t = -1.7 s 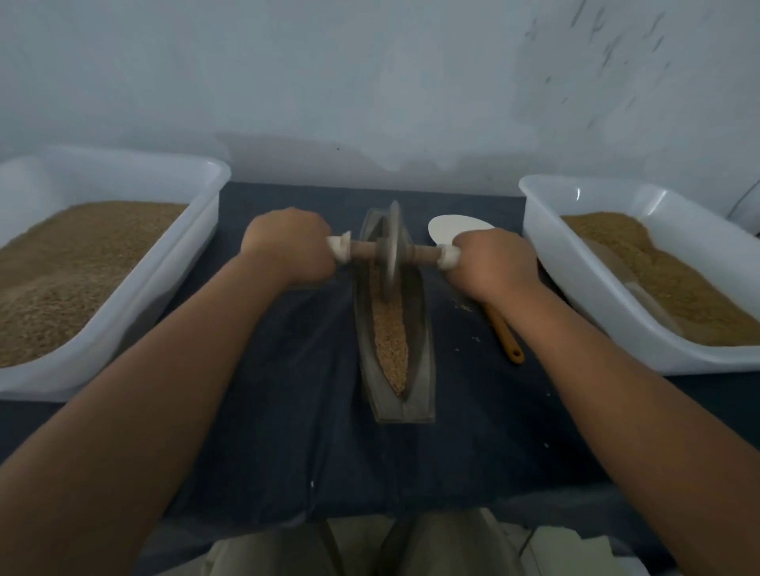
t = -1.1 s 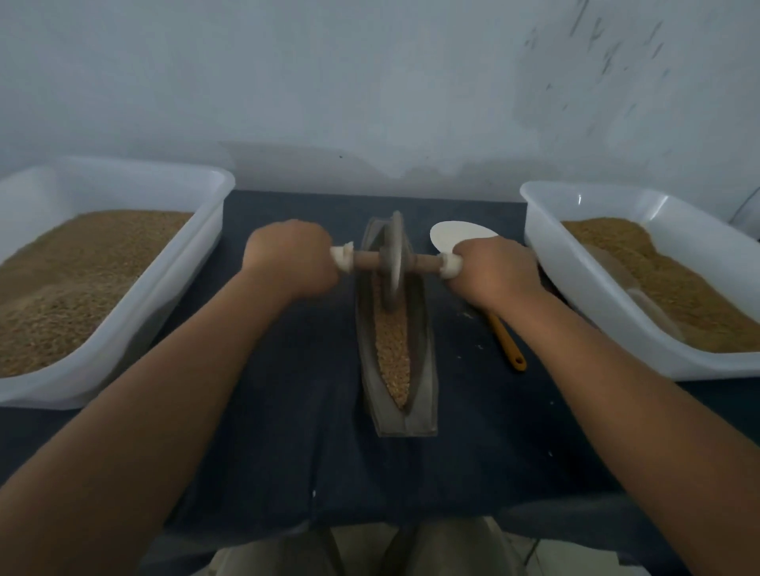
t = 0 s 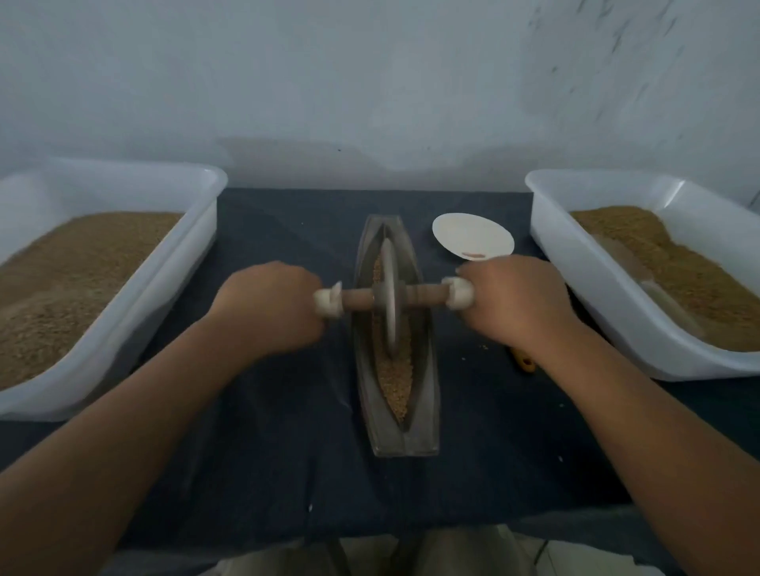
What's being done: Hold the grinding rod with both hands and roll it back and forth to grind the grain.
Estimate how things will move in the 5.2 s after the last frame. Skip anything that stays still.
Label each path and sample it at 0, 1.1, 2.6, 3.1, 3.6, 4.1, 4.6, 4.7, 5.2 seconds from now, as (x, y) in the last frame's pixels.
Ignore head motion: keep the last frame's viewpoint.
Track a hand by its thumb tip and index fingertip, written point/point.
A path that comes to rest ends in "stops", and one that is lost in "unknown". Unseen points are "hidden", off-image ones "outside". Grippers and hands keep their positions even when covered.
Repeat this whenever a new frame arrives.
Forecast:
metal grinding wheel with wooden handles: (391, 297) (408, 316) (394, 260) (390, 264) (400, 299) (399, 325) (400, 309) (399, 324) (392, 300)
left hand: (318, 313)/(298, 318) (315, 323)/(298, 325) (323, 276)/(313, 275) (318, 282)/(307, 284) (318, 311)/(300, 311) (312, 339)/(288, 344) (313, 326)/(295, 328) (307, 346)/(289, 348) (314, 321)/(299, 325)
right hand: (452, 293)/(480, 301) (473, 341)/(469, 329) (443, 258)/(467, 270) (450, 265)/(474, 267) (457, 306)/(477, 309) (478, 344)/(484, 337) (472, 332)/(476, 328) (480, 343)/(485, 336) (458, 302)/(479, 305)

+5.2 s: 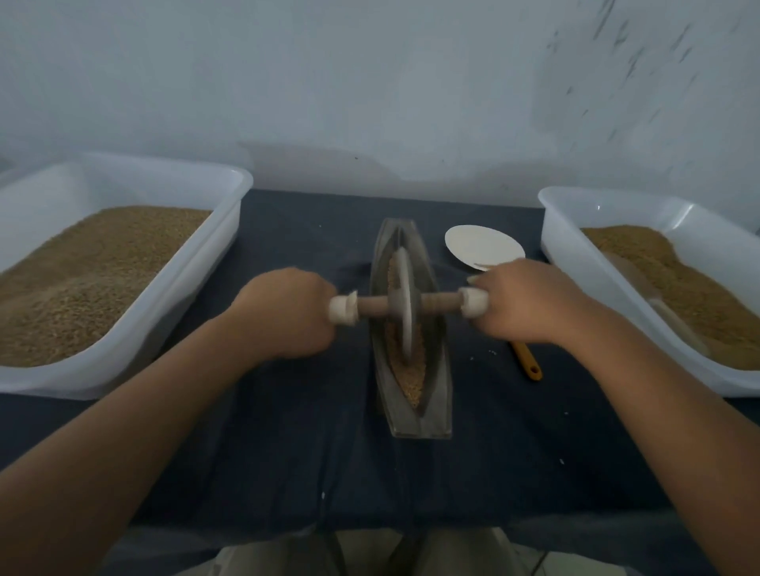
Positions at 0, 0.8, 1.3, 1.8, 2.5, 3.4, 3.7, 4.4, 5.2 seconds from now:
metal grinding wheel with wooden handles: (406, 304) (416, 319) (413, 324) (405, 285) (412, 316) (408, 268) (402, 299) (414, 318) (409, 274)
left hand: (330, 320)/(315, 323) (330, 331)/(312, 331) (323, 342)/(307, 342) (340, 303)/(322, 304) (327, 332)/(313, 329) (343, 275)/(325, 275) (326, 328)/(314, 327) (329, 332)/(312, 330) (339, 283)/(325, 286)
right hand: (471, 309)/(491, 313) (478, 341)/(494, 340) (481, 334)/(499, 337) (468, 294)/(487, 297) (479, 333)/(500, 337) (469, 279)/(483, 288) (478, 315)/(493, 316) (483, 334)/(501, 340) (458, 272)/(486, 288)

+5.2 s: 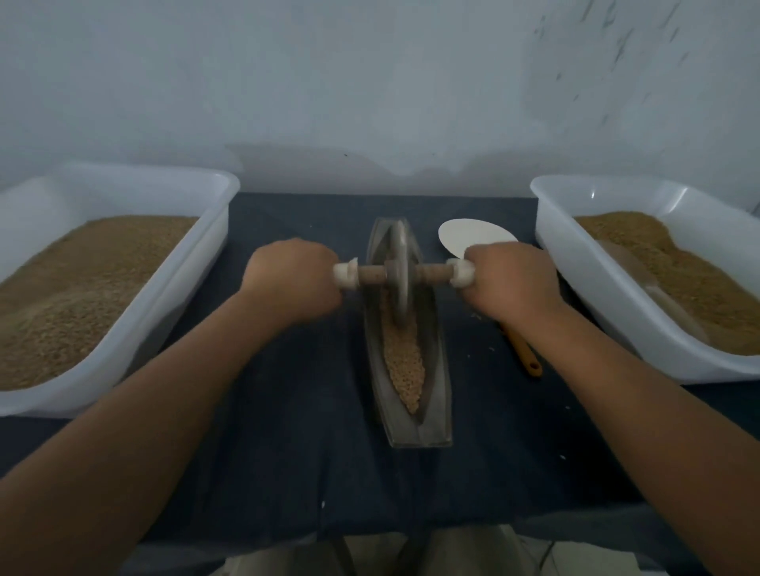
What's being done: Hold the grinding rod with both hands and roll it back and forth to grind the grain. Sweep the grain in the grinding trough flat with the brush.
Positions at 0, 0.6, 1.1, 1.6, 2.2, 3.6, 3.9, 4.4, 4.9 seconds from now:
metal grinding wheel with wooden handles: (401, 273) (400, 271) (403, 301) (405, 326) (412, 319) (398, 264) (407, 328) (416, 334) (408, 309)
left hand: (331, 286)/(317, 289) (335, 283)/(323, 283) (330, 315)/(312, 319) (325, 341)/(304, 341) (327, 328)/(308, 326) (344, 275)/(325, 279) (326, 342)/(300, 345) (327, 340)/(307, 341) (329, 322)/(316, 320)
right hand: (451, 268)/(479, 283) (455, 276)/(479, 287) (459, 295)/(488, 307) (471, 325)/(500, 327) (468, 317)/(489, 325) (451, 253)/(477, 271) (471, 320)/(497, 327) (472, 321)/(502, 336) (467, 311)/(490, 314)

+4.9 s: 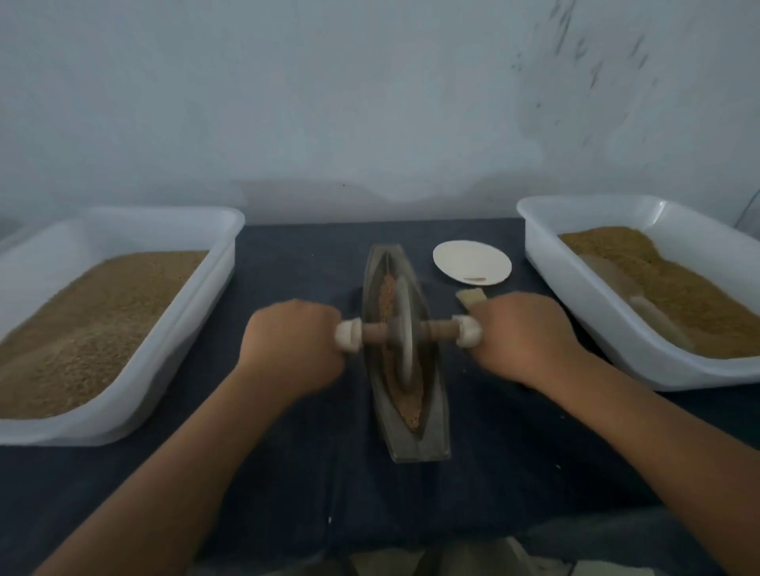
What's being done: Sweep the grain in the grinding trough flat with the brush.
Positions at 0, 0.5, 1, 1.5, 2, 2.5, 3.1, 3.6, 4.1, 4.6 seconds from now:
metal grinding wheel with wooden handles: (405, 331) (388, 336) (361, 309) (370, 300) (347, 283) (347, 284) (349, 285) stops
brush with orange handle: (474, 300) (474, 300) (494, 329) (470, 271) (404, 280) (405, 294) (437, 275) (421, 316) (431, 331) (426, 339)
left hand: (331, 347)/(318, 345) (338, 344)/(318, 362) (329, 334)/(322, 340) (339, 347)/(328, 354) (324, 337)/(315, 342) stops
right hand: (461, 331)/(483, 333) (505, 247)/(497, 248) (496, 336)/(524, 348) (498, 279)/(486, 271) (412, 261)/(415, 284) (415, 261)/(423, 296) (471, 220)/(460, 260) (430, 250)/(435, 297) (431, 249)/(439, 303) (425, 273)/(432, 323)

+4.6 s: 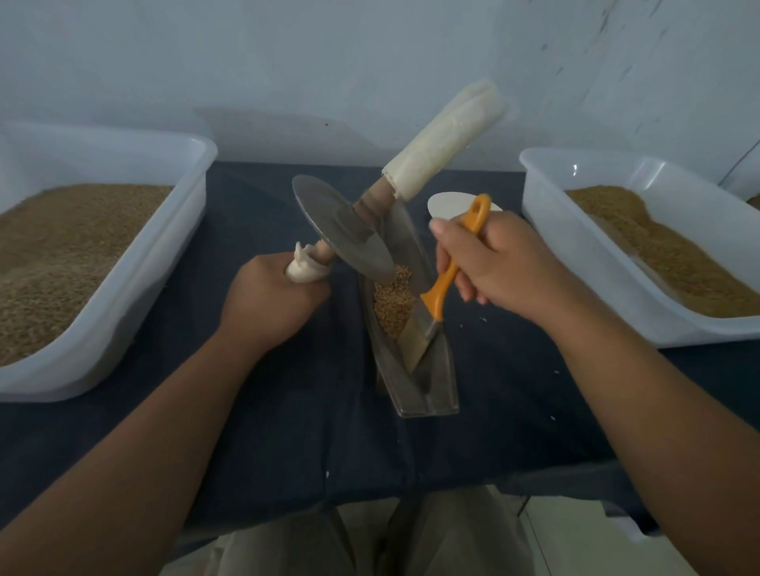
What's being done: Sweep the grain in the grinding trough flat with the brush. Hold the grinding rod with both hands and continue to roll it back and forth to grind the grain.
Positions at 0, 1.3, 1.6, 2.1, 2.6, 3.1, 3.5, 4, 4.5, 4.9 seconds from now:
metal grinding wheel with wooden handles: (349, 226) (385, 269) (393, 282) (394, 263) (395, 245) (397, 237) (391, 262) (395, 287) (399, 288) (399, 256)
brush with orange handle: (442, 285) (569, 330) stops
left hand: (317, 290)/(306, 292) (329, 283)/(306, 301) (323, 295)/(308, 302) (327, 280)/(312, 282) (335, 256)/(317, 259) (338, 247)/(323, 247) (327, 276)/(311, 279) (324, 303)/(306, 304) (326, 303)/(308, 302) (333, 266)/(319, 267)
right hand: (438, 213)/(441, 270) (466, 284)/(482, 188) (461, 288)/(487, 282) (449, 265)/(477, 270) (447, 250)/(470, 256) (443, 244)/(462, 249) (454, 267)/(480, 269) (464, 294)/(489, 291) (470, 298)/(486, 296) (449, 263)/(476, 271)

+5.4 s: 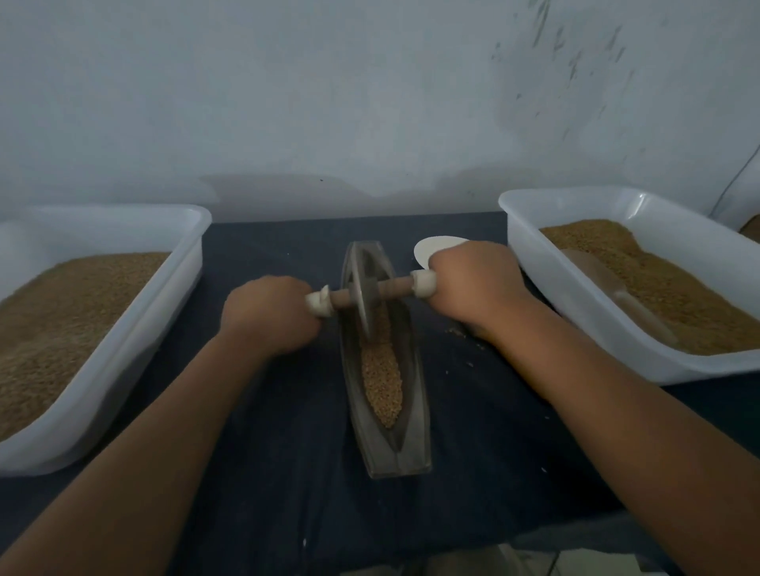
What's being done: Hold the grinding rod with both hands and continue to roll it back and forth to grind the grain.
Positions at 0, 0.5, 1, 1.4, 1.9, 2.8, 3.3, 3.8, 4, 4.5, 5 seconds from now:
metal grinding wheel with wooden handles: (362, 293) (373, 285) (374, 299) (389, 346) (374, 321) (375, 297) (376, 335) (384, 343) (374, 305) (377, 341) (376, 341)
left hand: (319, 305)/(300, 318) (322, 298)/(300, 302) (312, 317)/(295, 319) (307, 362)/(289, 360) (308, 347)/(294, 351) (316, 310)/(295, 314) (307, 356)/(284, 357) (305, 363)/(290, 364) (316, 323)/(293, 329) (304, 365)/(287, 363) (304, 367)/(286, 367)
right hand: (434, 285)/(449, 280) (428, 282)/(446, 280) (432, 299)/(453, 302) (458, 362)/(469, 358) (440, 322)/(459, 322) (433, 302)/(455, 306) (445, 346)/(462, 343) (457, 356)/(470, 352) (432, 303)/(458, 311) (452, 349)/(472, 347) (449, 350)/(470, 345)

